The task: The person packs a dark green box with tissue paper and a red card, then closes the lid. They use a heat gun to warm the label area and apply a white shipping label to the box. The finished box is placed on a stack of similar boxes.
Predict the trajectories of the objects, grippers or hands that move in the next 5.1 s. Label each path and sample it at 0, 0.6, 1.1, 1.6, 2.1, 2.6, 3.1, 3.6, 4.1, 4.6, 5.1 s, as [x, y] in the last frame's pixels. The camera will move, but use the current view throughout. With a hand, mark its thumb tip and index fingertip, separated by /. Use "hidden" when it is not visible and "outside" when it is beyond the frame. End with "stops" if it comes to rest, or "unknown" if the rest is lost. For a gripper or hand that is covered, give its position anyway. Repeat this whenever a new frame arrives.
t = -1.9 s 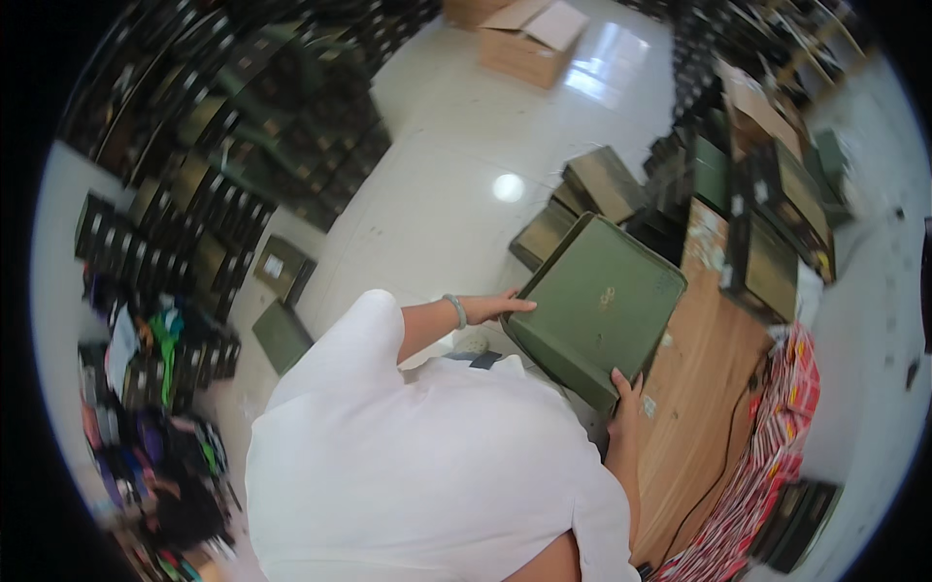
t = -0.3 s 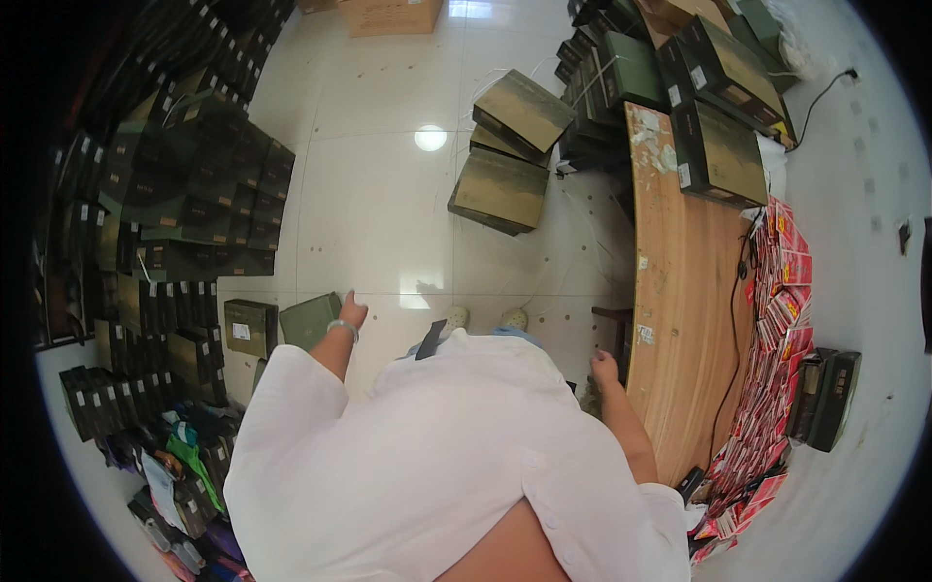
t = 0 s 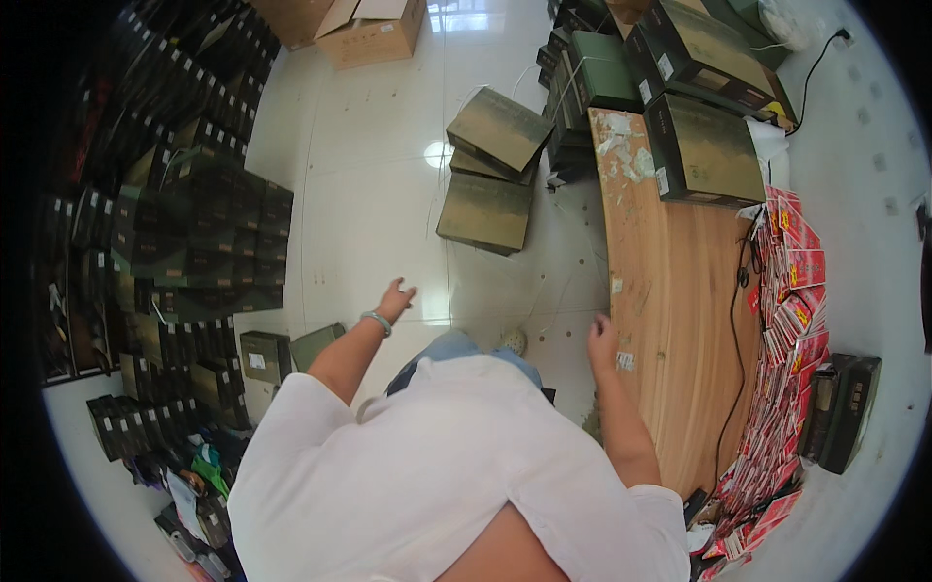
olive green shoebox: [499, 131] [499, 131] [504, 126] [501, 117] [459, 128] [667, 345] [660, 376] [708, 365] [699, 348] [690, 315] [686, 283]
left hand: [414, 289]/[401, 279] [515, 194]/[515, 212] [508, 173]/[509, 181] [487, 159]/[473, 179] [470, 120]/[458, 92] [672, 244]/[664, 209] [643, 281]/[627, 291] [668, 279]/[677, 276] [642, 272]/[655, 263] [632, 242]/[641, 235] [654, 264]/[686, 247]
right hand: [593, 326]/[597, 318] [630, 194]/[647, 186] [634, 200]/[646, 192] [633, 204]/[645, 193] [625, 198]/[636, 196] [668, 400]/[647, 381] [623, 439]/[612, 423] [677, 444]/[660, 430] [727, 355]/[740, 368] [704, 377]/[715, 390] [629, 494]/[642, 508]

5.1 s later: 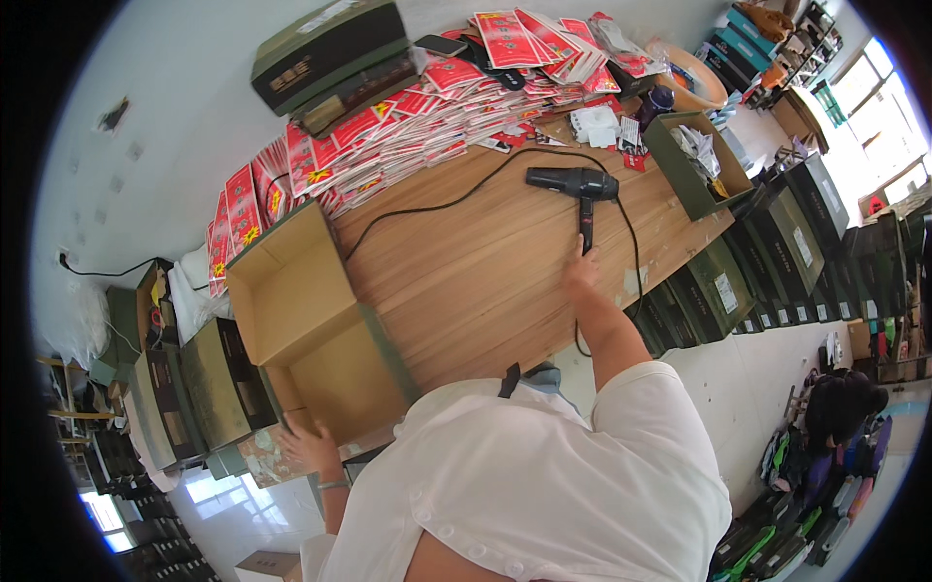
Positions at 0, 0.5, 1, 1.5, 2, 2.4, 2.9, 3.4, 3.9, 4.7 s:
black hair dryer: [580, 185] [611, 149] [620, 143] stops
green shoebox with shipping label: [663, 317] [663, 317] [663, 317] [663, 317] [708, 285] [695, 295] [694, 295] [719, 303] [740, 306] [538, 269]
left hand: [319, 426]/[288, 412] [440, 399]/[412, 376] [447, 361]/[428, 334] [495, 331]/[487, 306] [514, 392]/[502, 371] [537, 393]/[529, 373] [533, 399]/[525, 376] [608, 339]/[606, 317] [587, 331]/[581, 311] [470, 333]/[469, 329]
right hand: [569, 264]/[582, 234] [619, 217]/[622, 185] [637, 295]/[657, 276] [676, 389]/[671, 398] [709, 317]/[704, 330] [680, 332]/[675, 345] [693, 334]/[677, 331] [717, 342]/[708, 341] [753, 363]/[747, 356] [607, 241]/[596, 249]

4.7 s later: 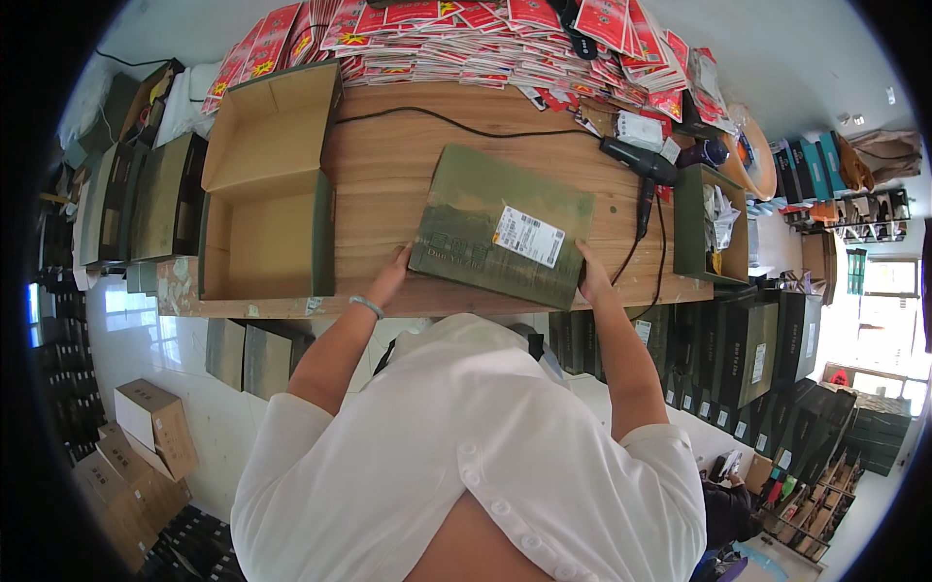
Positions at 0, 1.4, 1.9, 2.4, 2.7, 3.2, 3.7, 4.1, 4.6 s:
green shoebox with shipping label: [502, 227] [463, 171] stops
white patterned tissue paper: hidden [531, 121] [573, 76] [586, 35] outside [260, 169] [262, 195] [253, 187] [254, 184]
left hand: [407, 252]/[409, 249] [417, 255]/[393, 235] [450, 138]/[426, 111] [429, 56]/[423, 56] [341, 72]/[315, 67] [176, 251]/[188, 251] [198, 233]/[205, 244] [223, 224]/[226, 233] [220, 223]/[222, 231]
right hand: [582, 239]/[568, 241] [596, 66]/[583, 57] outside outside unknown

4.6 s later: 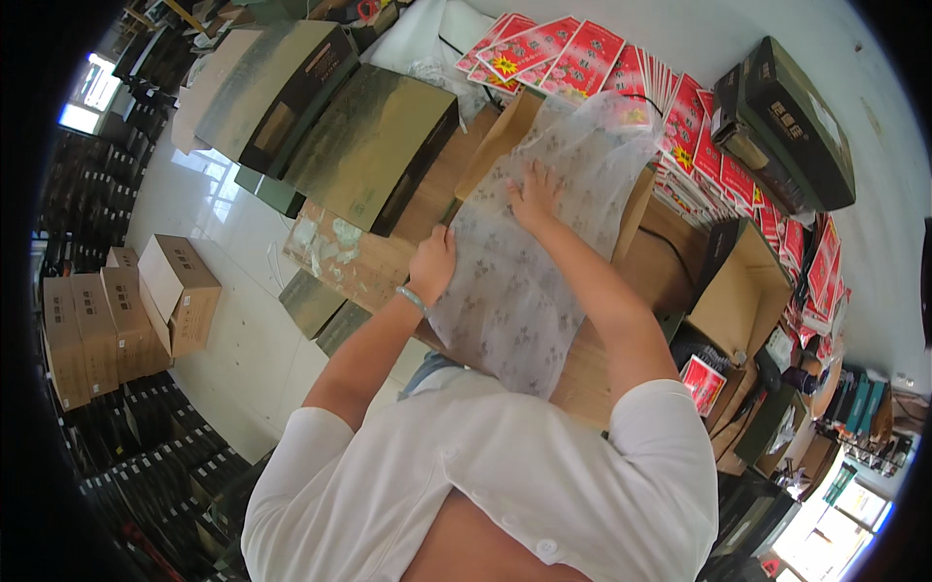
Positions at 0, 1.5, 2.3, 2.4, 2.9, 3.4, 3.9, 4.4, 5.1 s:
red printed card packet: [700, 386] [700, 386] [700, 386] [700, 386] [700, 386] [700, 386] [700, 386] [698, 385] [675, 353]
left hand: [453, 231]/[444, 235] [441, 283]/[457, 255] [447, 289]/[478, 279] [443, 296]/[478, 280] [449, 296]/[475, 268] [475, 248]/[474, 219] [465, 301]/[471, 281] [474, 314]/[480, 302] [658, 399]/[670, 362]
right hand: [506, 187]/[522, 163] [536, 309]/[540, 303] [510, 329]/[521, 299] [503, 337]/[520, 290] [499, 325]/[521, 286] [538, 281]/[562, 269] [535, 320]/[554, 305] [688, 388]/[682, 382] [667, 389]/[650, 383]

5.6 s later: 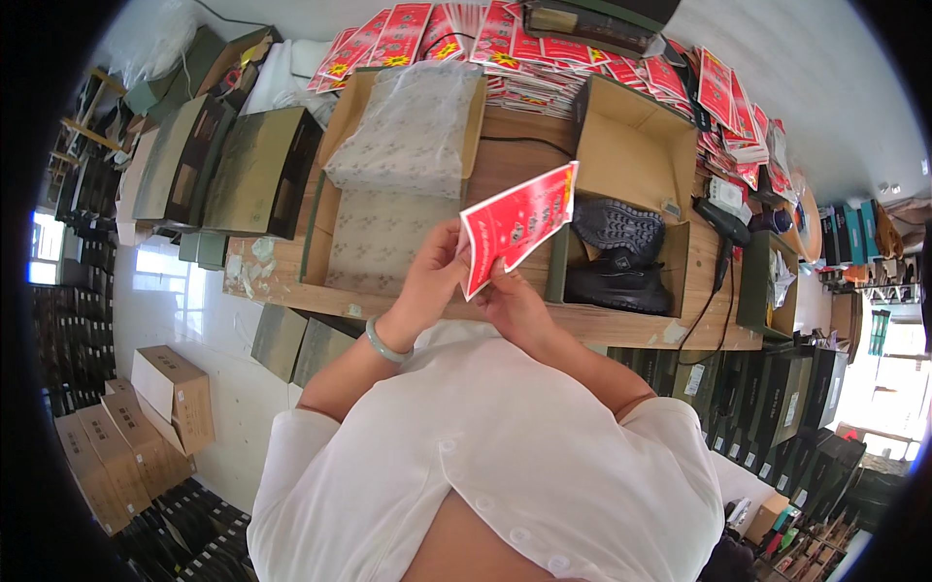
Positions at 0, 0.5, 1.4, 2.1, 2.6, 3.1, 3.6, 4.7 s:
red printed card packet: [517, 223] [395, 225] [377, 246] stops
black shoe: [617, 230] [617, 230] [617, 230] [615, 223] [574, 174] [369, 230] [396, 203] [394, 202]
left hand: [471, 248]/[478, 226] [293, 225]/[299, 210] [320, 210]/[321, 197] [443, 276]/[447, 254] [473, 263]/[453, 213] [359, 248]/[363, 237] [375, 216]/[386, 212] [394, 229]/[363, 213]
right hand: [500, 257]/[479, 260] [471, 264]/[463, 262] [624, 280]/[629, 273] [602, 246]/[626, 199] [601, 180]/[593, 139] [415, 175]/[424, 160] [606, 244]/[604, 238] [634, 310]/[640, 272]

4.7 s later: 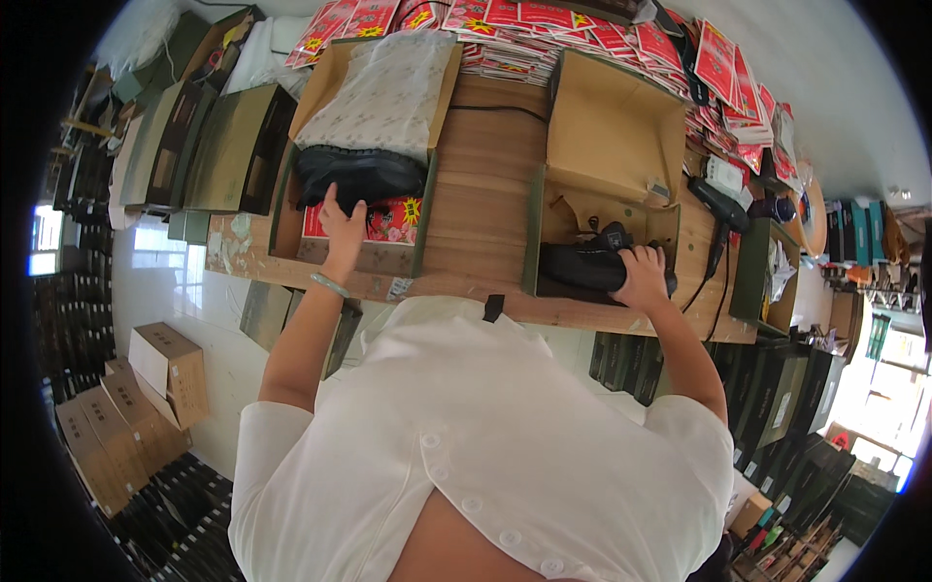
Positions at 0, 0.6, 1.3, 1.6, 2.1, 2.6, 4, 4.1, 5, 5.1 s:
white patterned tissue paper: [379, 109] [379, 109] [379, 109] [379, 109] [379, 109] [379, 109] [375, 118] [385, 118] [361, 215] [356, 218]
black shoe: [604, 268] [415, 262] [314, 237] [324, 235] [341, 241] [351, 247] [344, 245] [344, 245] hidden hidden
left hand: [360, 202]/[331, 188] [412, 233]/[409, 169] [372, 263]/[367, 257] [367, 253]/[371, 247] [332, 260]/[331, 241] [361, 257]/[349, 224] [316, 181]/[327, 179] [332, 186]/[345, 187] [326, 201]/[312, 190] [306, 221]/[297, 204]
right hand: [615, 291]/[622, 251] [504, 302]/[496, 215] [359, 254]/[367, 198] [359, 254]/[368, 205] [353, 268]/[369, 226] [570, 201]/[574, 193] [405, 99]/[415, 80] [409, 85]/[420, 72] [415, 319]/[409, 315] [419, 314]/[409, 309]

